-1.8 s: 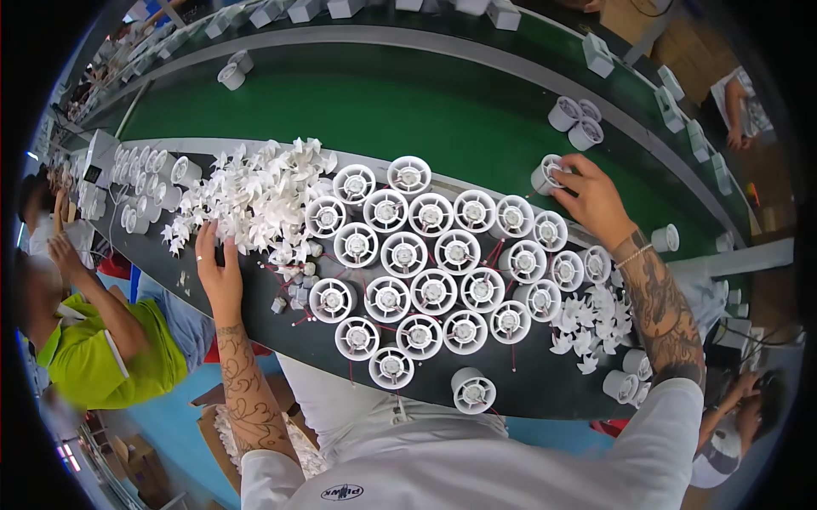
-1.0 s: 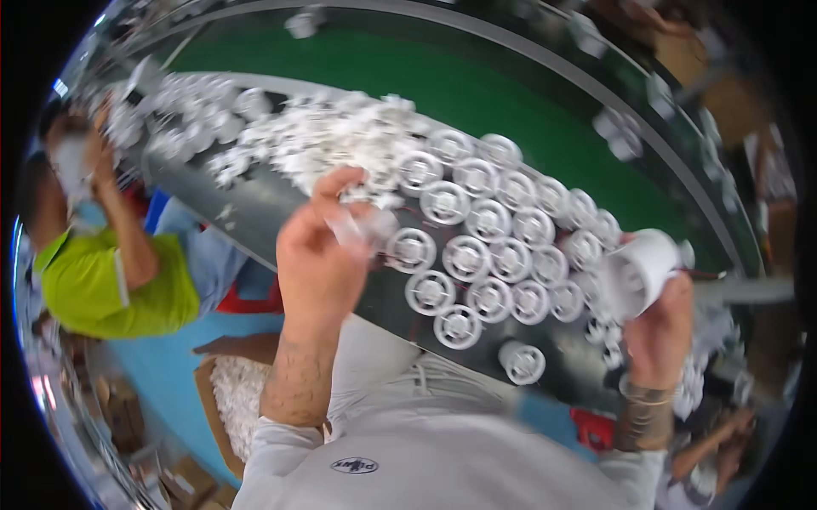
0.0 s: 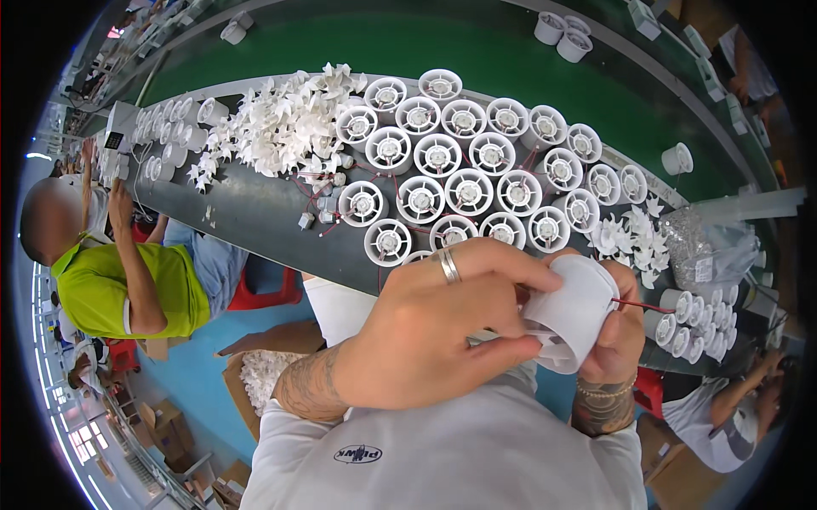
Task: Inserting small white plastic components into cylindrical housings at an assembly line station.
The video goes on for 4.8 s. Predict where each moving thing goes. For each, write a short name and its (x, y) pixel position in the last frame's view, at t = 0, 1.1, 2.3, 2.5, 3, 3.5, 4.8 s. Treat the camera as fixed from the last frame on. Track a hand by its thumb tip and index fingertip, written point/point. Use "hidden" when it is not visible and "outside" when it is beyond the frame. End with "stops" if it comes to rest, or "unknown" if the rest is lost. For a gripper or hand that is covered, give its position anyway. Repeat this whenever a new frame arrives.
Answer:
white cylindrical fan housing: (571, 312) (679, 391) hidden hidden hidden hidden hidden
white cylindrical fan housing: (677, 159) (677, 159) (639, 122) (629, 116) (683, 152) (539, 328) (499, 339)
small white plastic impeller: hidden hidden (276, 169) (269, 177) (247, 198) (527, 349) (495, 364)
left hand: (525, 344)/(509, 334) (566, 417)/(593, 368) (284, 172)/(268, 167) (276, 173)/(267, 176) (236, 213)/(232, 184) (504, 368)/(511, 339) (475, 358)/(438, 358)
right hand: (613, 328)/(582, 298) (677, 391)/(681, 393) (644, 127)/(651, 128) (633, 121)/(642, 120) (719, 166)/(699, 143) (610, 310)/(561, 266) (566, 344)/(545, 315)

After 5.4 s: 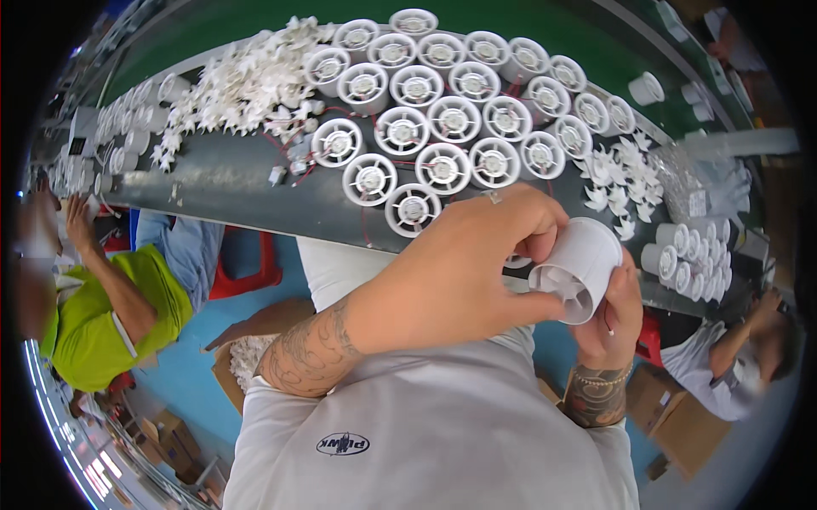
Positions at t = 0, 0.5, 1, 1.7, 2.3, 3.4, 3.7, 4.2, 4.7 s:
white cylindrical fan housing: (577, 269) (585, 284) (590, 294) (575, 279) (559, 280) (584, 312) (585, 323) (611, 361) (692, 299)
small white plastic impeller: (562, 291) (581, 300) hidden hidden hidden hidden hidden hidden hidden
left hand: (543, 303)/(529, 260) (561, 314)/(576, 248) (568, 336)/(595, 237) (561, 332)/(579, 230) (543, 330)/(566, 225) (554, 324)/(580, 278) (556, 338)/(599, 298) (569, 368)/(606, 346) (520, 323)/(542, 304)
right hand: (624, 277)/(586, 241) (635, 281)/(584, 247) (634, 286)/(585, 258) (575, 326)/(603, 228) (550, 331)/(593, 225) (610, 314)/(586, 279) (596, 335)/(588, 311) (631, 373)/(623, 349) (686, 309)/(699, 297)

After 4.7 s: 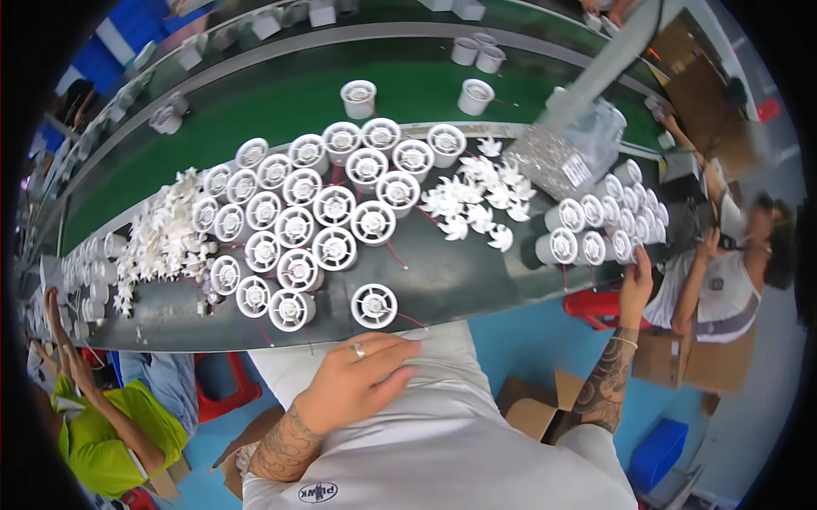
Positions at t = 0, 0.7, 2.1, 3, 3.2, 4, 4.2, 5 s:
white cylindrical fan housing: (359, 98) (327, 104) (450, 268) (473, 272) (478, 270) (462, 273) (400, 290) (360, 295)
small white plastic impeller: hidden hidden (133, 319) hidden hidden (373, 320) (410, 310) (394, 321)
left hand: (405, 369)/(413, 348) (229, 354)/(226, 347) (142, 319)/(136, 312) (306, 298)/(301, 285) (306, 301)/(303, 288) (368, 330)/(366, 313) (381, 313)/(382, 294) (377, 328)/(379, 308)
right hand: (631, 267)/(638, 249) (366, 102)/(348, 86) (465, 286)/(473, 267) (435, 280)/(448, 264) (440, 282)/(456, 269) (474, 275)/(482, 264) (485, 255)/(437, 236) (457, 254)/(404, 243)

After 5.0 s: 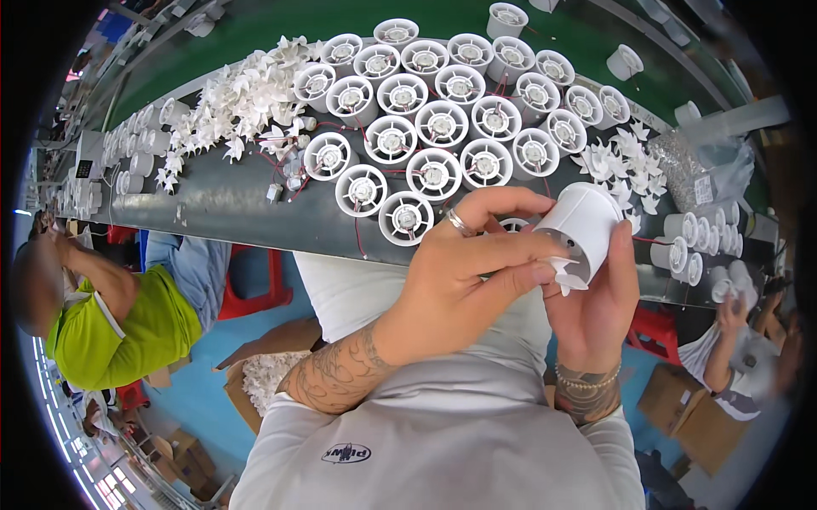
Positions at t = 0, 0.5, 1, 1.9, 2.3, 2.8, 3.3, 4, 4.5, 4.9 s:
white cylindrical fan housing: (578, 232) (568, 247) (560, 261) (556, 258) (571, 260) (570, 272) (571, 282) (550, 293) (544, 312) (544, 299)
small white plastic impeller: (564, 273) (553, 281) (545, 295) (533, 278) (549, 286) (541, 307) (547, 319) (531, 329) hidden hidden
left hand: (537, 274)/(554, 253) (528, 277)/(537, 260) (522, 293)/(528, 270) (522, 293)/(510, 272) (521, 299)/(520, 284) (513, 310)/(517, 295) (518, 321)/(509, 309) (516, 329)/(516, 289) (505, 331)/(539, 296) (526, 338)/(548, 265)
right hand: (636, 225)/(578, 190) (628, 237)/(571, 202) (621, 247)/(563, 215) (617, 257)/(562, 214) (637, 256)/(574, 210) (634, 273)/(572, 217) (641, 274)/(567, 226) (609, 280)/(544, 242) (614, 302)/(545, 261) (604, 275)/(541, 253)

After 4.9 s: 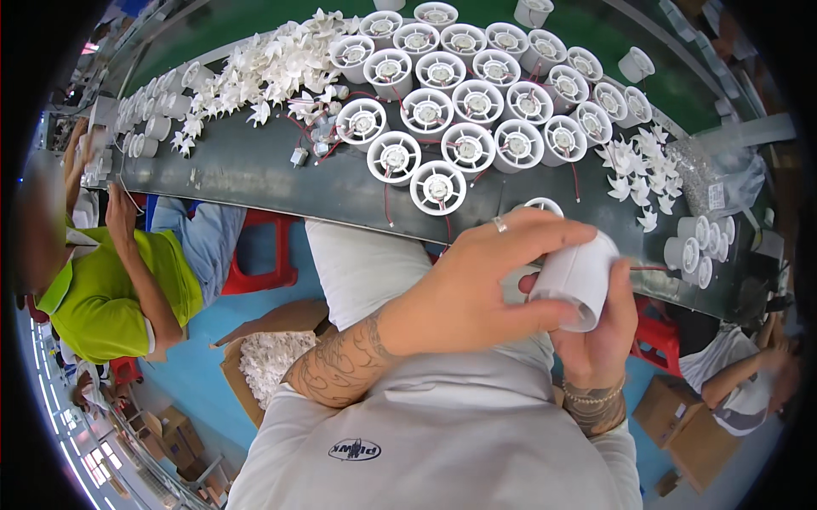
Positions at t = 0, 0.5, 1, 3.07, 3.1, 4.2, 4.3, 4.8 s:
white cylindrical fan housing: (574, 278) (570, 279) (567, 294) hidden hidden hidden hidden hidden
white cylindrical fan housing: outside outside outside (318, 17) (318, 19) hidden hidden hidden
white cylindrical fan housing: (532, 10) (532, 10) (532, 10) (532, 10) (532, 10) (481, 5) (489, 9) (496, 19)
white cylindrical fan housing: (636, 64) (636, 64) (636, 64) (573, 26) (568, 29) hidden hidden hidden
left hand: (556, 316)/(582, 242) (558, 326)/(574, 234) (552, 330)/(574, 254) outside (329, 3)/outside (481, 34)/(473, 18) (493, 38)/(481, 22) (490, 40)/(490, 28)
right hand: (631, 259)/(572, 235) (566, 322)/(585, 244) (560, 335)/(573, 263) (593, 48)/(575, 11) (582, 45)/(561, 11) (601, 83)/(590, 57) (590, 81)/(578, 55) (592, 94)/(576, 71)

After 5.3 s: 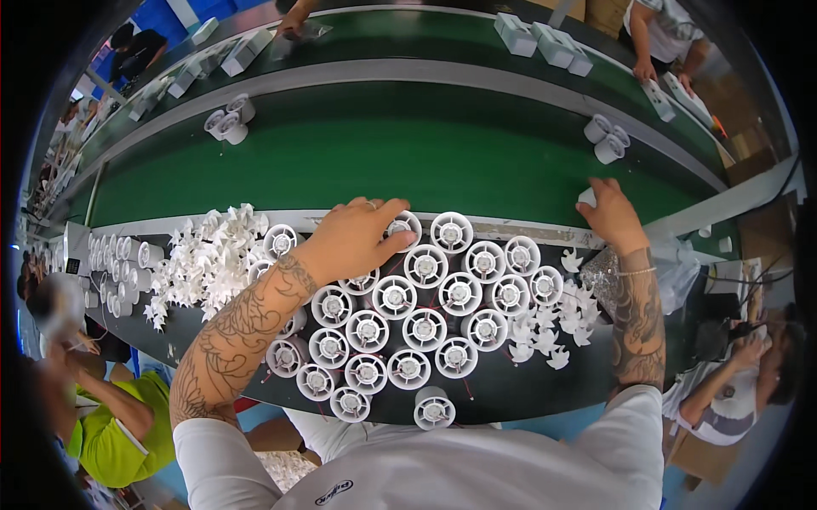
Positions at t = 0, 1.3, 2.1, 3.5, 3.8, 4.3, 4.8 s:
white cylindrical fan housing: (402, 229) (396, 253) stops
white cylindrical fan housing: (590, 198) (586, 391) (585, 393) (465, 495) (479, 509) (497, 506) (482, 498)
small white plastic impeller: hidden (208, 316) (208, 306) (468, 469) (481, 474) (502, 482) (485, 487)
left hand: (407, 238)/(403, 207) (218, 348)/(210, 338) (211, 317)/(205, 310) (458, 462)/(457, 452) (472, 457)/(476, 436) (490, 472)/(492, 460) (471, 475)/(476, 468)
right hand: (588, 201)/(595, 175) (589, 382)/(599, 378) (584, 369)/(594, 371) (531, 446)/(489, 417) (524, 447)/(517, 407) (562, 458)/(550, 417) (551, 457)/(530, 423)

